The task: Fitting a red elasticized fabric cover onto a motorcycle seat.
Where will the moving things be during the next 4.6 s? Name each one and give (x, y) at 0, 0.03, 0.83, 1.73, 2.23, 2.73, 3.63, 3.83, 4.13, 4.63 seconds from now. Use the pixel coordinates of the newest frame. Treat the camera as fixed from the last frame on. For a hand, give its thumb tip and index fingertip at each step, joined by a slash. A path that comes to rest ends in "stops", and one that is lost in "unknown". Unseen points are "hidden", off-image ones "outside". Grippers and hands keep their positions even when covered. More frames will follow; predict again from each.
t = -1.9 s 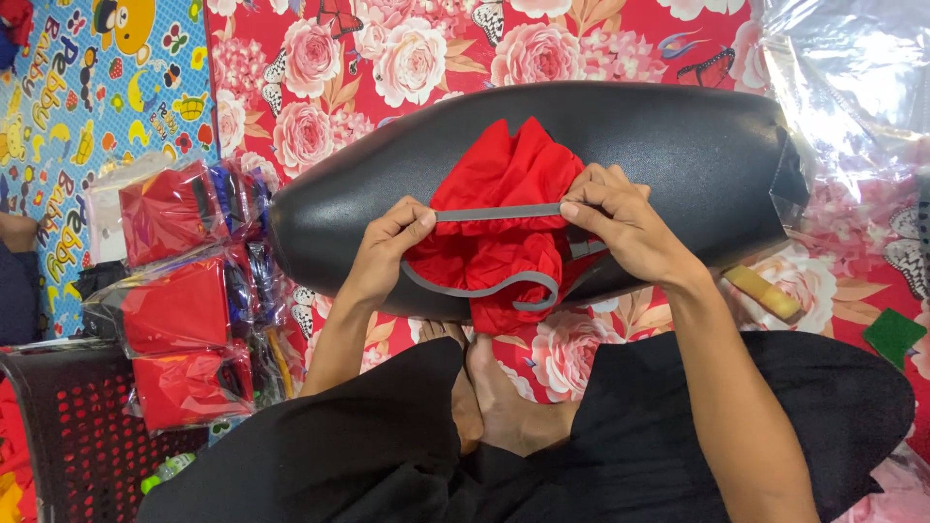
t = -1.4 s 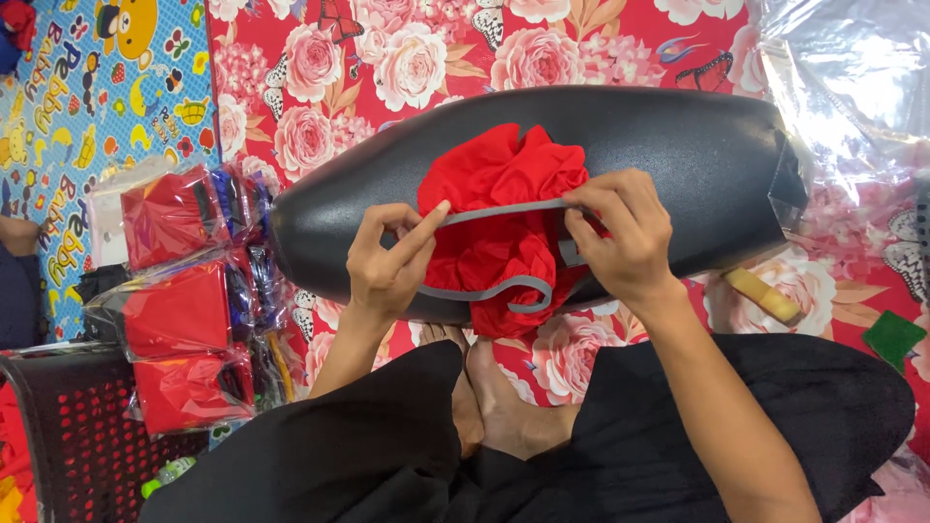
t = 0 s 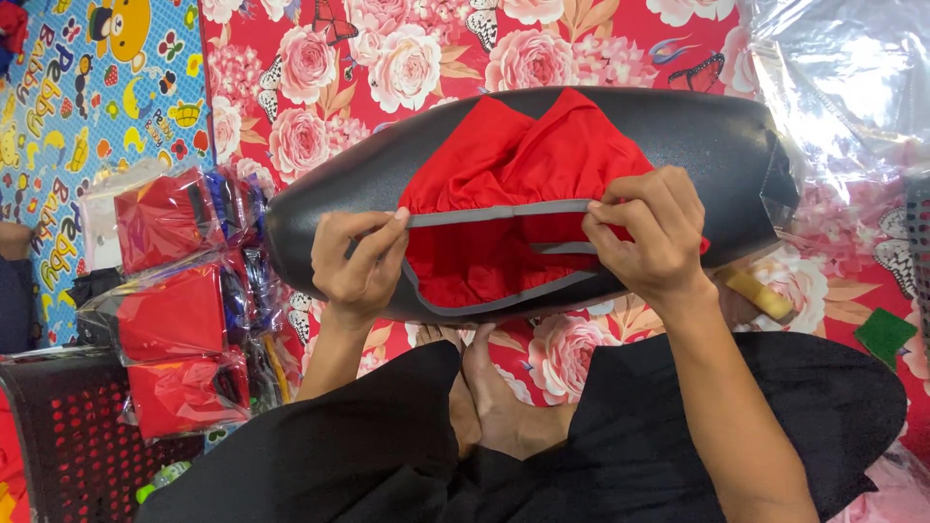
red fabric cover with gray elastic trim: (523, 196) (523, 196) (527, 197) (536, 204) (542, 201) (540, 191) (438, 192) (410, 177) (471, 162) (491, 171)
left hand: (401, 208)/(407, 213) (402, 209)/(408, 215) (408, 205)/(411, 209) (416, 209)/(426, 237) (425, 213)/(435, 201) (486, 228)/(484, 219) (310, 158)/(313, 167) (273, 157)/(273, 158) (419, 205)/(422, 209) (449, 216)/(449, 216)
right hand: (602, 187)/(599, 211) (605, 185)/(601, 211) (625, 173)/(631, 189) (603, 188)/(610, 221) (577, 198)/(574, 195) (546, 235)/(547, 238) (535, 260)/(536, 257) (542, 257)/(539, 268) (641, 218)/(652, 189) (547, 212)/(540, 206)

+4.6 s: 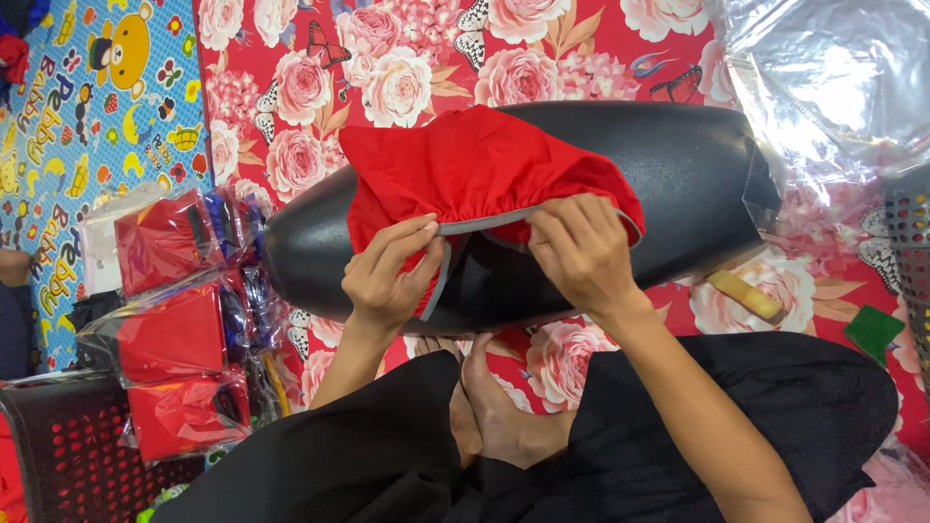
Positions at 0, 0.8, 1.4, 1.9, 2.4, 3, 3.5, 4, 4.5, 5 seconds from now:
red fabric cover with gray elastic trim: (480, 182) (473, 186) (464, 193) (463, 189) (475, 193) (457, 196) (437, 228) (382, 343) outside outside
left hand: (440, 226)/(440, 226) (414, 222)/(418, 224) (437, 227)/(440, 245) (441, 228)/(445, 234) (471, 256)/(463, 240) (443, 225)/(439, 235) (412, 244)/(408, 256) (287, 297)/(296, 298) outside outside
right hand: (535, 219)/(528, 214) (608, 186)/(597, 200) (553, 214)/(547, 231) (549, 218)/(546, 225) (535, 232)/(534, 244) (563, 206)/(560, 220) (563, 243)/(561, 262) (574, 286)/(572, 316) outside outside

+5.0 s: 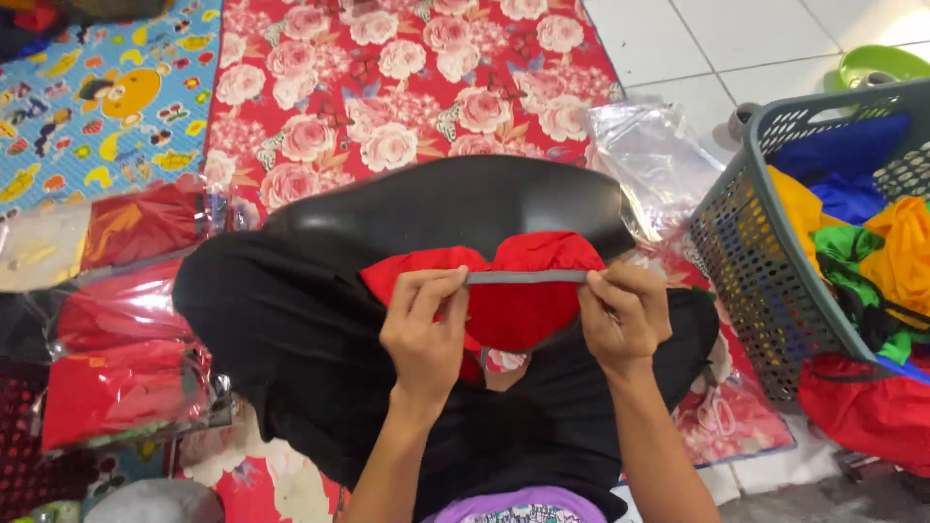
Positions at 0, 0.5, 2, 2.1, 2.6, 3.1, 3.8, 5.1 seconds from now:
red fabric cover with gray elastic trim: (501, 291) (507, 298) (505, 291) (500, 288) (508, 283) (510, 293) (510, 310) (514, 301)
left hand: (455, 273)/(465, 275) (472, 300)/(475, 287) (509, 316)/(520, 290) (525, 322)/(527, 291) (479, 296)/(483, 295) (460, 285)/(451, 283) (507, 300)/(506, 290) (483, 298)/(502, 287)
right hand: (601, 261)/(590, 269) (579, 275)/(577, 273) (579, 285)/(579, 278) (564, 289)/(567, 292) (599, 277)/(593, 288) (613, 278)/(609, 287) (584, 290)/(590, 279) (609, 300)/(602, 298)

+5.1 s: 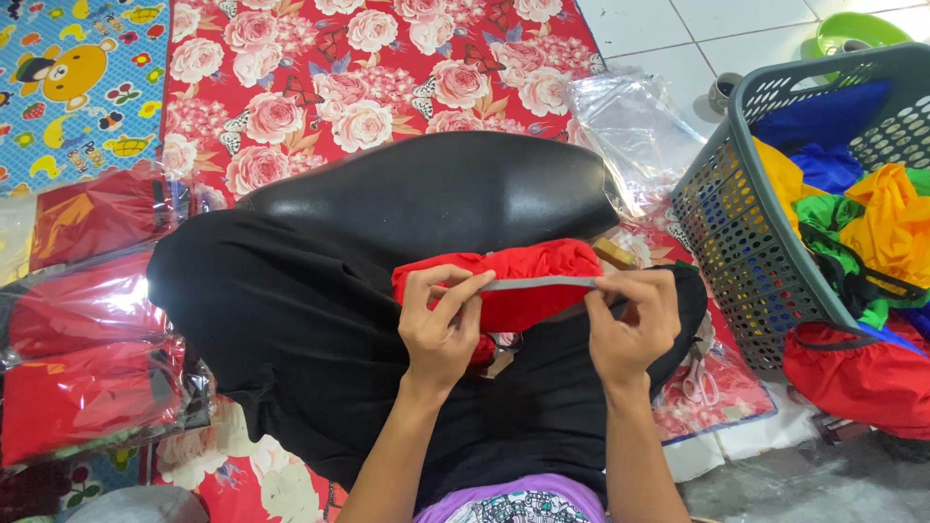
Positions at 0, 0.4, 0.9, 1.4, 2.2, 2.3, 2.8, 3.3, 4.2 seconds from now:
red fabric cover with gray elastic trim: (506, 283) (496, 284) (525, 279) (526, 281) (524, 300) (520, 300) (517, 305) (526, 287) (519, 280)
left hand: (473, 282)/(493, 270) (498, 289)/(509, 287) (469, 275)/(473, 272) (450, 265)/(440, 259) (488, 277)/(493, 296) (476, 274)/(488, 298) (494, 283)/(502, 292) (473, 289)/(486, 282) (467, 280)/(465, 279)
right hand: (603, 279)/(597, 277) (555, 283)/(550, 289) (609, 252)/(603, 259) (625, 248)/(624, 254) (606, 269)/(599, 297) (606, 272)/(599, 303) (599, 273)/(596, 304) (597, 271)/(595, 261) (598, 256)/(592, 265)

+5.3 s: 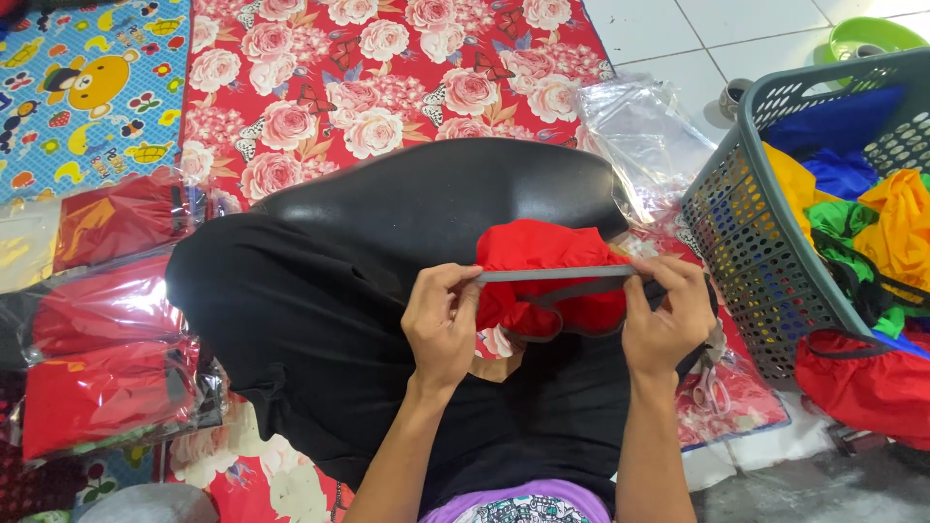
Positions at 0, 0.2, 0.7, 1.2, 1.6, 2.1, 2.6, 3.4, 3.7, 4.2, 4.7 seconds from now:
red fabric cover with gray elastic trim: (546, 276) (545, 281) (540, 291) (535, 289) (539, 275) (524, 285) (540, 280) (542, 290) (536, 294) (549, 303) (529, 304)
left hand: (476, 273)/(477, 271) (492, 278)/(495, 271) (471, 278)/(485, 297) (472, 276)/(484, 294) (483, 285)/(502, 260) (493, 275)/(493, 268) (456, 263)/(452, 260) (499, 271)/(497, 265) (508, 277)/(497, 273) (544, 302)/(528, 286) (522, 299)/(493, 292)
right hand: (632, 256)/(638, 257) (613, 266)/(614, 257) (620, 274)/(610, 287) (610, 278)/(601, 289) (597, 276)/(594, 261) (555, 288)/(548, 278) (621, 253)/(617, 249) (581, 286)/(575, 286) (590, 286)/(585, 286) (632, 265)/(628, 265) (591, 283)/(588, 283)

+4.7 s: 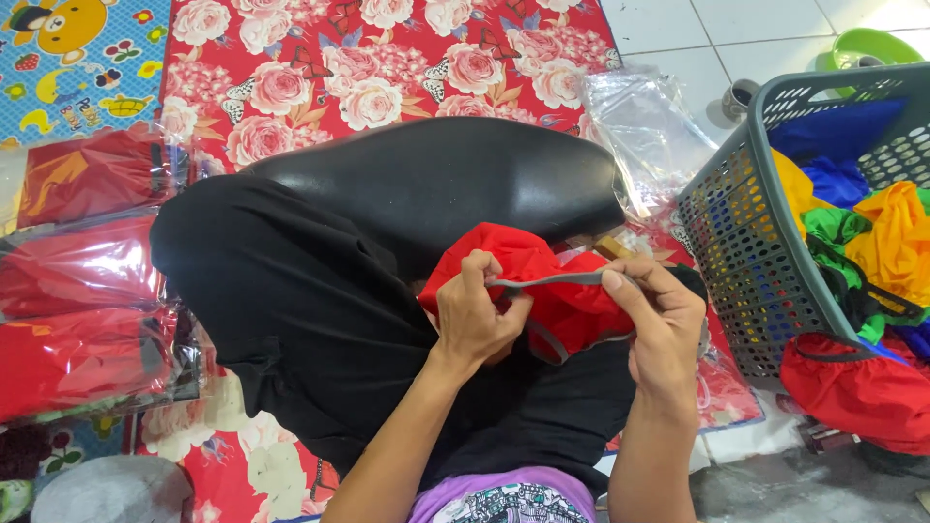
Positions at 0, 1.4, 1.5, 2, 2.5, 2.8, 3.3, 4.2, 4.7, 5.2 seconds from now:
red fabric cover with gray elastic trim: (535, 291) (546, 294) (547, 294) (545, 287) (538, 266) (529, 263) (521, 275) (526, 256) (506, 272) (523, 281)
left hand: (525, 285)/(496, 276) (535, 277)/(532, 280) (535, 278)/(533, 282) (524, 265)/(522, 254) (488, 257)/(490, 258) (465, 256)/(465, 265) (507, 266)/(514, 265) (545, 296)/(549, 269) (499, 267)/(497, 265) (488, 263)/(487, 262)
right hand: (603, 273)/(599, 272) (609, 261)/(609, 259) (607, 262)/(608, 260) (594, 264)/(601, 250) (624, 259)/(619, 269) (630, 266)/(625, 275) (596, 268)/(598, 267) (578, 269)/(583, 281) (566, 281)/(579, 272) (604, 265)/(595, 269)

